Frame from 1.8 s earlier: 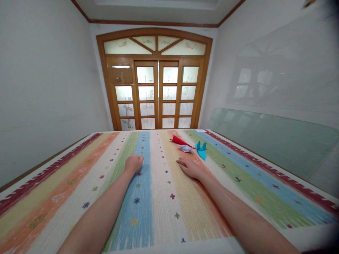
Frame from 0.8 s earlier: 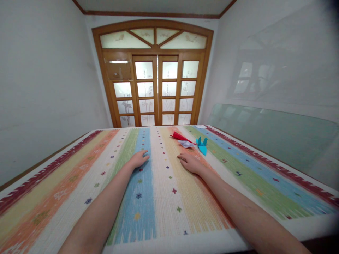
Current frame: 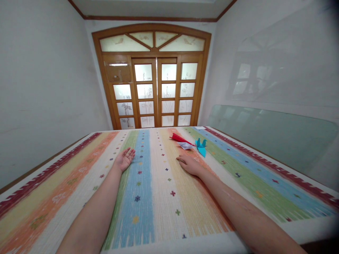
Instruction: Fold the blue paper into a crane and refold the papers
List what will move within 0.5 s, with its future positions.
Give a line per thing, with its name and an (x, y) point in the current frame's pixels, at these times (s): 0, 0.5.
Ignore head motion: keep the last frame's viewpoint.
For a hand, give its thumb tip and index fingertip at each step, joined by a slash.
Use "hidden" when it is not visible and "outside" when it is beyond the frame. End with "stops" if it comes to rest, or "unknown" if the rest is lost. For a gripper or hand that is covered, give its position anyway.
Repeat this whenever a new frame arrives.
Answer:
left hand: (127, 151)/(130, 149) (116, 153)/(121, 149)

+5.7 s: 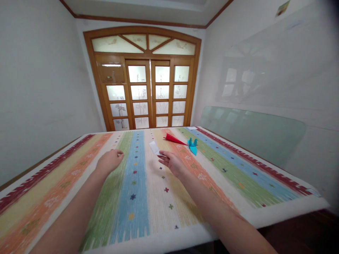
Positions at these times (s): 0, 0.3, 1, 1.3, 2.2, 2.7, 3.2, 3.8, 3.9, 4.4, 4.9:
white origami paper: (155, 149) (157, 155) (147, 166) (149, 165) (150, 168) (153, 170) (153, 166) (153, 168) (154, 166) (154, 168) (154, 173)
left hand: (127, 154)/(127, 156) (140, 161)/(142, 162) (141, 162)/(142, 158) (141, 164)/(142, 164) (143, 168)/(143, 170) (145, 170)/(146, 171) (145, 169)/(145, 170) (147, 168)/(146, 170) (147, 167)/(147, 170) (149, 170)/(147, 172) (144, 169)/(142, 171)
right hand: (163, 153)/(160, 153) (163, 160)/(159, 161) (159, 170)/(153, 171) (161, 168)/(154, 170) (163, 168)/(157, 170) (163, 167)/(158, 166) (162, 165)/(158, 159) (159, 167)/(160, 153) (159, 167)/(159, 154) (162, 165)/(158, 161) (163, 163)/(161, 166)

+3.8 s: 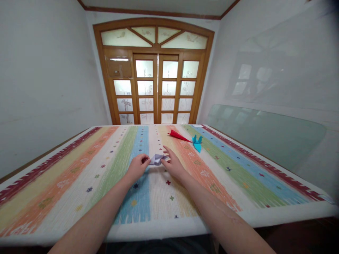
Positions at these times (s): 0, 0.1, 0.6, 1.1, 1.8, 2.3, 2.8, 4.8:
white origami paper: (157, 160) (157, 159) (158, 160) (157, 165) (157, 166) (160, 173) (157, 174) (155, 169)
left hand: (150, 160)/(150, 162) (151, 159)/(150, 162) (153, 162)/(151, 164) (148, 161)/(145, 162) (146, 161)/(146, 163) (155, 166)/(156, 160) (153, 165)/(155, 165) (148, 160)/(149, 160)
right hand: (162, 160)/(164, 147) (162, 160)/(163, 148) (165, 158)/(161, 154) (167, 156)/(164, 159) (166, 156)/(163, 155) (160, 160)/(158, 162) (156, 162)/(155, 163) (154, 171)/(150, 160)

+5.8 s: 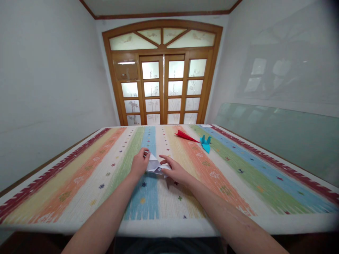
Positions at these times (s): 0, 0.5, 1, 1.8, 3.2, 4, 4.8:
white origami paper: (155, 166) (158, 166) (162, 165) (160, 162) (159, 168) (166, 166) (163, 167)
left hand: (150, 153)/(150, 152) (155, 156)/(155, 153) (160, 162)/(161, 159) (157, 158)/(159, 159) (154, 162)/(157, 157) (159, 162)/(162, 156) (156, 157)/(156, 156)
right hand: (164, 171)/(160, 156) (164, 165)/(161, 155) (165, 163)/(163, 154) (165, 164)/(162, 157) (164, 164)/(160, 161) (168, 157)/(164, 157) (167, 162)/(162, 160)

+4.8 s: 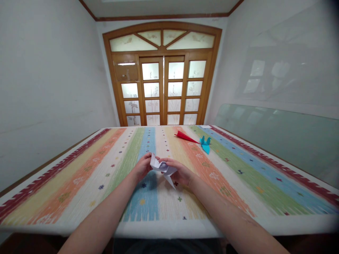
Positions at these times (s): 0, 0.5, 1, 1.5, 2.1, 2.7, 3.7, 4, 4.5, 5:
white origami paper: (163, 168) (163, 168) (162, 165) (160, 163) (158, 166) (161, 170) (158, 173) (154, 175) stops
left hand: (155, 158)/(156, 157) (157, 161)/(156, 159) (154, 158)/(152, 153) (152, 156)/(149, 152) (153, 155)/(151, 151) (155, 156)/(154, 151) (156, 157)/(157, 154) (157, 158)/(158, 156) stops
right hand: (167, 164)/(162, 161) (166, 161)/(162, 160) (168, 168)/(162, 157) (165, 166)/(161, 160) (162, 170)/(160, 161) (165, 165)/(162, 165) (163, 167)/(160, 168) (161, 169)/(159, 169) stops

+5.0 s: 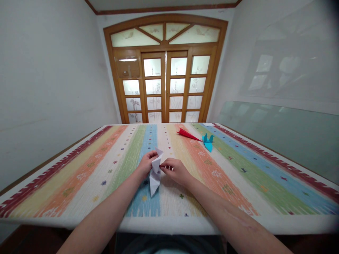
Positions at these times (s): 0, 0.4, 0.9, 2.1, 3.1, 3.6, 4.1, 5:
white origami paper: (155, 172) (155, 171) (158, 173) (159, 165) (160, 163) (159, 157) (159, 151) (159, 153)
left hand: (161, 156)/(161, 155) (159, 156)/(160, 154) (158, 154)/(159, 152) (162, 158)/(164, 153) (159, 154)/(161, 154) (153, 150)/(155, 151) (149, 149)/(149, 150) (151, 150)/(154, 151)
right hand: (162, 168)/(159, 168) (162, 168)/(159, 168) (165, 168)/(161, 168) (165, 163)/(163, 165) (165, 162)/(166, 164) (168, 160)/(168, 162) (173, 157)/(173, 158) (173, 153)/(172, 152)

